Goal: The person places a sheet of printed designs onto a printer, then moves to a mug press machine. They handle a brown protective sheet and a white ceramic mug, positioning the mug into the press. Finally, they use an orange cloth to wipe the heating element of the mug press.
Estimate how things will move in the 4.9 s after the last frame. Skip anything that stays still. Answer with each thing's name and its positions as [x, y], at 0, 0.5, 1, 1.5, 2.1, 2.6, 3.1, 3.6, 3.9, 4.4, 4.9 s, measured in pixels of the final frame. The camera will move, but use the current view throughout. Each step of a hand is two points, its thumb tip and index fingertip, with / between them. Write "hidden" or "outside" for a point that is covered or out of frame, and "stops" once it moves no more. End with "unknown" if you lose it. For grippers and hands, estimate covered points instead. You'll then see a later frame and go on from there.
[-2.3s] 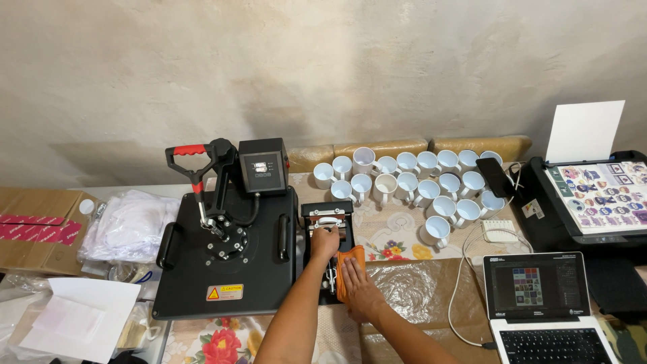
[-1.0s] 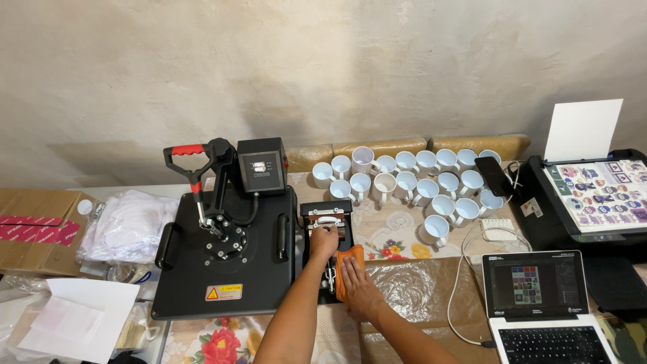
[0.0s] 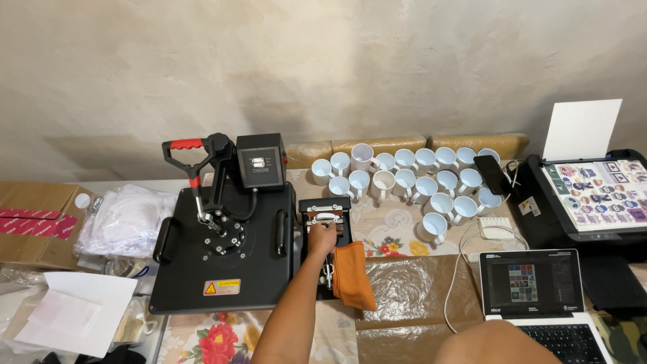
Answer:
orange cloth: [352, 275] [352, 275] [352, 275] [352, 275] [349, 269] [352, 271] [348, 265] [338, 267] [335, 267] [353, 263] [355, 258]
left hand: [335, 225]/[337, 242] [334, 222]/[336, 240] [332, 219]/[334, 238] [330, 217]/[328, 238] [333, 219]/[334, 238] [333, 219]/[332, 239] [332, 220]/[330, 237] [334, 220]/[334, 232] [334, 220]/[335, 234] [343, 222]/[330, 226] [359, 250]/[354, 250]

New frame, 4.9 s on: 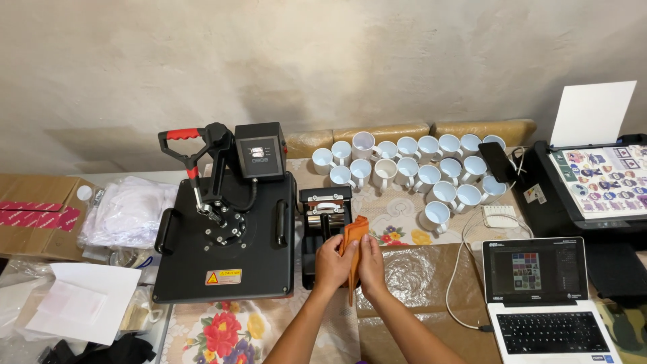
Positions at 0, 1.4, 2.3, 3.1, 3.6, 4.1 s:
orange cloth: [353, 253] [347, 262] [349, 277] [349, 276] [348, 256] [345, 258]
left hand: [360, 243]/[355, 243] [356, 279]/[349, 266] [353, 273]/[352, 261] [354, 267]/[349, 258] [348, 258]/[338, 238] [348, 272]/[350, 265]
right hand: [365, 235]/[356, 234] [351, 249]/[345, 249] [363, 251]/[361, 245] unknown

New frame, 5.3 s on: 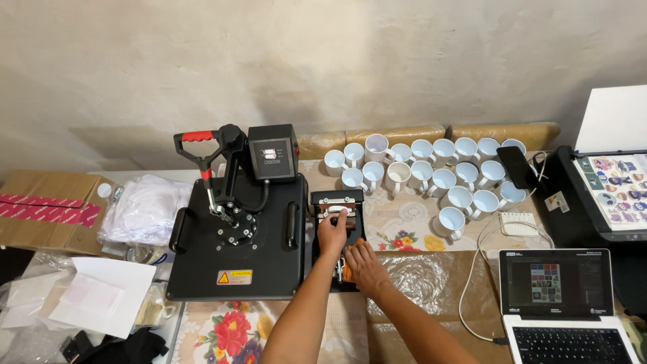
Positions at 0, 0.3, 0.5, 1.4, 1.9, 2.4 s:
right hand: [358, 289]/[346, 250] [355, 275]/[346, 255] [356, 275]/[350, 261] [352, 277]/[344, 255] [357, 294]/[345, 257] [351, 299]/[345, 256]

